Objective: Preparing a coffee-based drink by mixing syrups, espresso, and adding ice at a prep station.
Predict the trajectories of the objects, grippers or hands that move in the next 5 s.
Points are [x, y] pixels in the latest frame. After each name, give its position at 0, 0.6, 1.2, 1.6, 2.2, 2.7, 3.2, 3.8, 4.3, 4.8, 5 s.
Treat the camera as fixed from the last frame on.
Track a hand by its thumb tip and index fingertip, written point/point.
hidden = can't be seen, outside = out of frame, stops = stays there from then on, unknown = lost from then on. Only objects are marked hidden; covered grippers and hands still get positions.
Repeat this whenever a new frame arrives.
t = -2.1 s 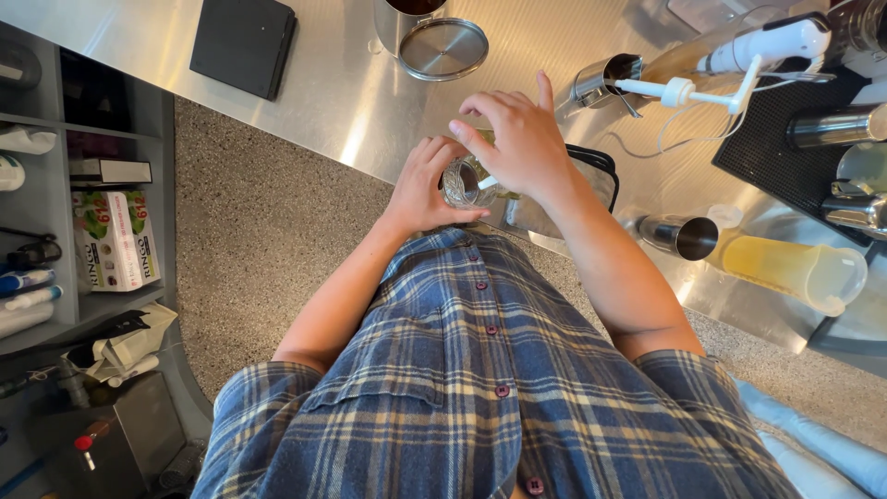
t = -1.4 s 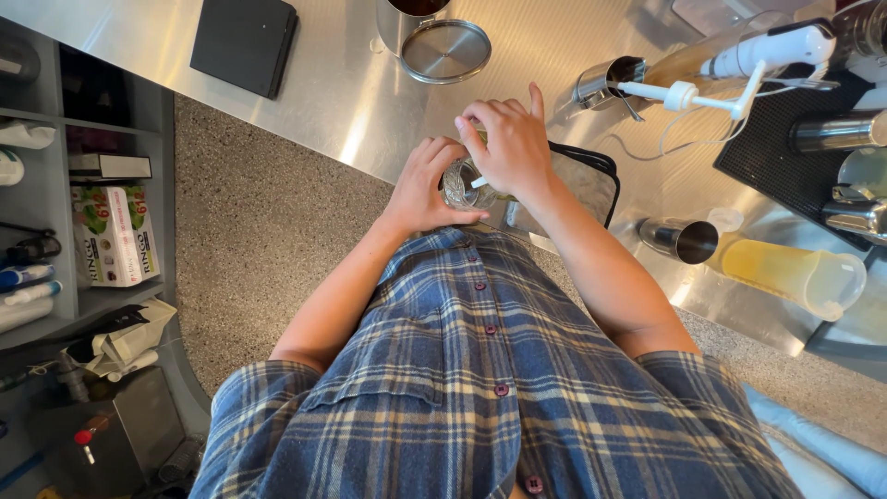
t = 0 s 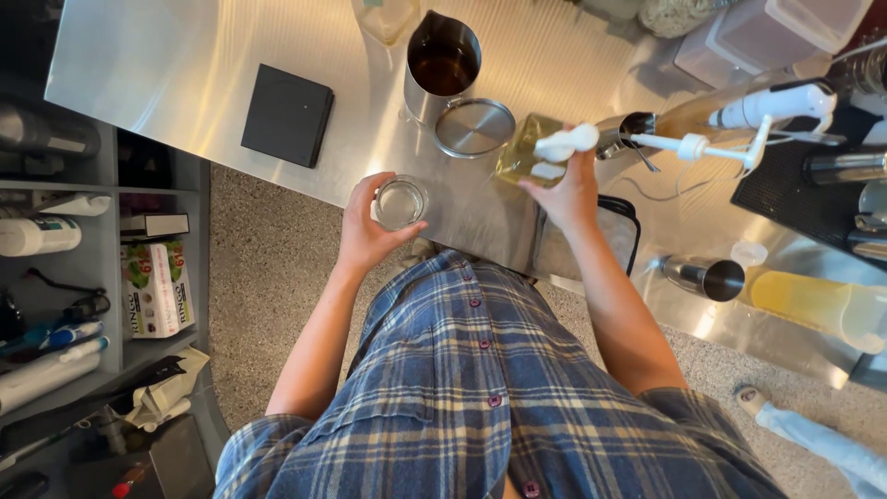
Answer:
small clear glass jar: [399, 204] [406, 159] [400, 139] [393, 142] [338, 74] [322, 134] stops
yellow syrup bottle with white pump: [538, 151] [545, 14] outside outside outside stops
steel pitcher with hinged lid: [441, 69] [441, 69] [441, 69] [441, 69] [441, 69] [491, 72] [486, 122] [459, 143] [356, 159] [253, 161] [225, 153]
left hand: [426, 228]/[395, 176] [433, 179]/[397, 136] [426, 158]/[388, 119] [419, 158]/[378, 121] [372, 84]/[316, 54] [366, 145]/[314, 135] [377, 185]/[341, 158] [335, 245]/[317, 231] [276, 198]/[251, 176] [291, 217]/[264, 178] [290, 216]/[261, 177]
right hand: [516, 180]/[569, 120] [528, 44]/outside outside outside [542, 133]/[540, 108] [510, 133]/[520, 122] [520, 127]/[553, 102] [531, 133]/[550, 112] [449, 128]/[483, 103] [392, 125]/[405, 124] [367, 115]/[381, 113]

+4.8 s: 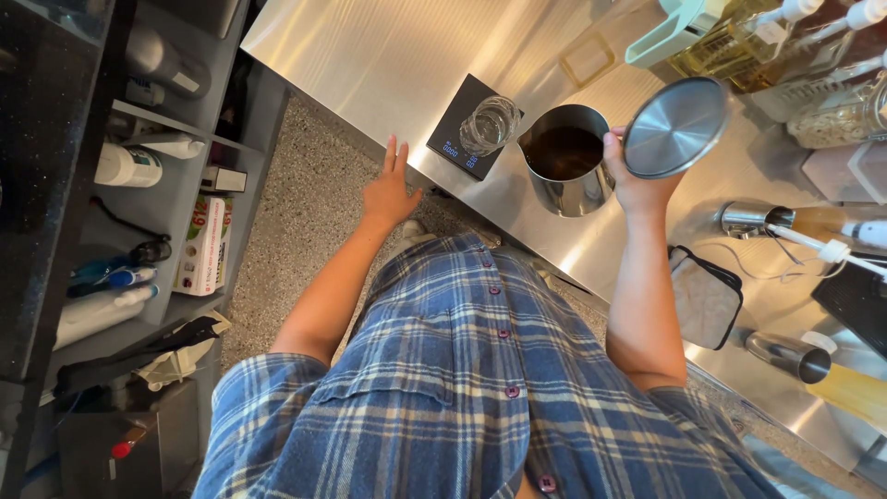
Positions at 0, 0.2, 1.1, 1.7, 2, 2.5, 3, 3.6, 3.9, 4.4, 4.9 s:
steel pitcher with hinged lid: [568, 159] [564, 148] [585, 138] [602, 130] [603, 129] [594, 126] [575, 123] [574, 133] [592, 130] [627, 141] [592, 153]
left hand: [420, 191]/[405, 145] [420, 190]/[403, 144] [417, 188]/[401, 142] [417, 189]/[401, 145] [418, 189]/[402, 145] [418, 190]/[402, 146] [419, 189]/[403, 144] [420, 190]/[404, 145] [429, 188]/[410, 151] [465, 211]/[469, 169] [468, 213]/[471, 169]
right hand: [603, 137]/[617, 140] [589, 122]/[607, 124] [601, 103]/[619, 114] [621, 90]/[647, 99] [622, 88]/[649, 96] [612, 87]/[633, 79] [599, 87]/[613, 78] [597, 102]/[620, 87] [660, 117]/[679, 110] [684, 155]/[705, 156] [645, 138]/[679, 129]

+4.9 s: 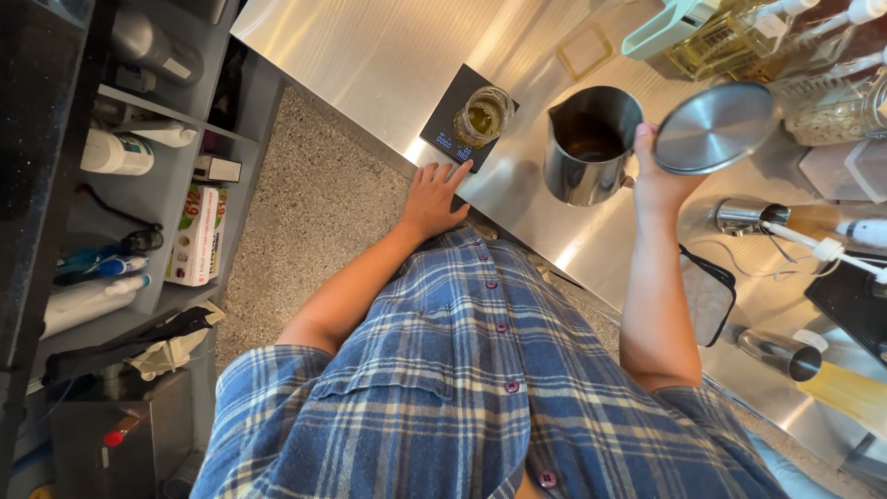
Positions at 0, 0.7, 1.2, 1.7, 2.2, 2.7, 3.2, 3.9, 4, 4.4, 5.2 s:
steel pitcher with hinged lid: [592, 144] [558, 127] [562, 124] [585, 131] [615, 142] [625, 153] stops
right-hinged steel fridge door: hidden hidden hidden hidden hidden hidden hidden [519, 299] [523, 305] [564, 375] [564, 375]
left-hinged steel fridge door: hidden hidden hidden hidden hidden hidden hidden hidden [378, 162] [394, 170] [359, 197]
left hand: [466, 205]/[469, 160] [469, 204]/[467, 157] [470, 203]/[468, 156] [469, 208]/[467, 162] [468, 212]/[473, 166] [447, 230]/[431, 204] [439, 240]/[415, 207] [411, 203]/[421, 187] [421, 208]/[437, 189] [430, 213]/[450, 199] [391, 283]/[378, 267]
right hand: [646, 129]/[681, 120] [575, 93]/[588, 91] [575, 90]/[590, 88] [648, 125]/[674, 128] [672, 149]/[677, 153] [621, 182]/[655, 187] [508, 310]/[514, 297] [485, 338]/[493, 349] [489, 321]/[496, 329] [447, 252]/[455, 238] [535, 252]/[545, 248]

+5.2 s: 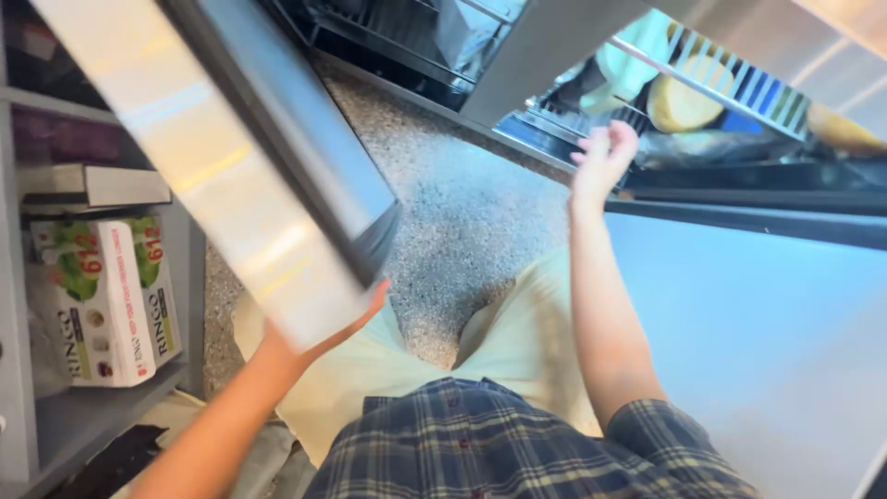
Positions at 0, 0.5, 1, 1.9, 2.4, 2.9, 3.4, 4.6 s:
right-hinged steel fridge door: [762, 340] [762, 340] [762, 340] [762, 340] [762, 340] [762, 340] [762, 340] [541, 257]
left-hinged steel fridge door: [243, 159] [245, 266] [64, 306] stops
squeeze bottle of dark red syrup: hidden hidden [350, 38] outside [344, 158] hidden hidden hidden
mint-lidded plastic jug of dark liquid: [617, 67] [617, 67] [606, 106] [570, 163] [549, 272] [755, 290] outside outside
left hand: [388, 265]/[358, 243] [255, 345]/[216, 343] [424, 348]/[408, 359] [380, 4]/outside [355, 173]/[304, 105] unknown
right hand: [596, 126]/[612, 116] [627, 120]/[622, 113] [602, 108]/[595, 124] [560, 174]/[565, 179] [556, 246]/[563, 256] unknown

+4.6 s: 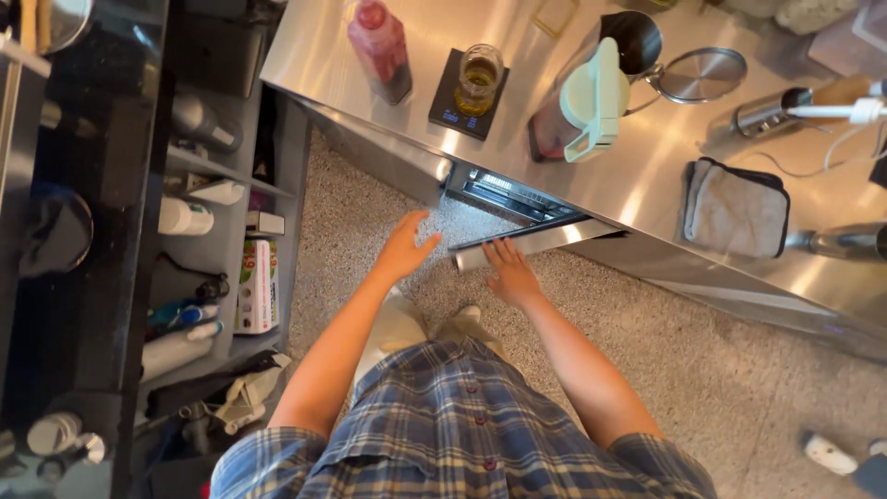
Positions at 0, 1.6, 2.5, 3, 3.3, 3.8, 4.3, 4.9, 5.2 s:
squeeze bottle of dark red syrup: [380, 50] hidden [866, 247] [709, 157] [633, 116] [623, 117] [603, 114] [584, 112] [576, 109]
left hand: [441, 235]/[428, 212] [483, 288]/[520, 254] [675, 241]/[669, 254] [500, 173]/[492, 198] [470, 147]/[466, 181] [470, 137]/[462, 169] [460, 138]/[467, 161] [457, 116]/[459, 100] [509, 139]/[503, 75]
right hand: [489, 280]/[484, 246] [741, 426]/[809, 417] outside [774, 209]/[767, 135] [641, 143]/[683, 108] [602, 142]/[665, 89] [581, 144]/[617, 89] [572, 134]/[595, 96] [561, 129]/[598, 91]

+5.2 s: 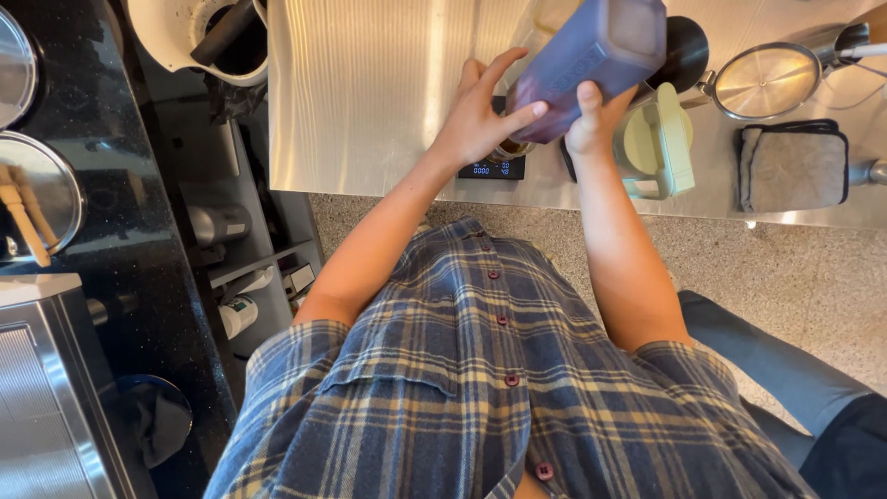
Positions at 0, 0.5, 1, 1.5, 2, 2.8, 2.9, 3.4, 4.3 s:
squeeze bottle of dark red syrup: [588, 67] [580, 67] [576, 67] [575, 71] [571, 71] [578, 70] [579, 71] [596, 66] [653, 68]
left hand: [542, 109]/[521, 53] [563, 110]/[542, 51] [560, 109]/[538, 75] [560, 113]/[543, 63] [559, 113]/[540, 77] [564, 113]/[546, 71] [564, 112]/[545, 75] [570, 118]/[559, 48] [490, 122]/[496, 110]
right hand: [589, 87]/[615, 44] [573, 85]/[609, 41] [567, 86]/[595, 39] [565, 94]/[608, 35] [564, 96]/[608, 43] [571, 94]/[608, 40] [572, 93]/[606, 43] [596, 92]/[635, 33] [741, 81]/[710, 30]

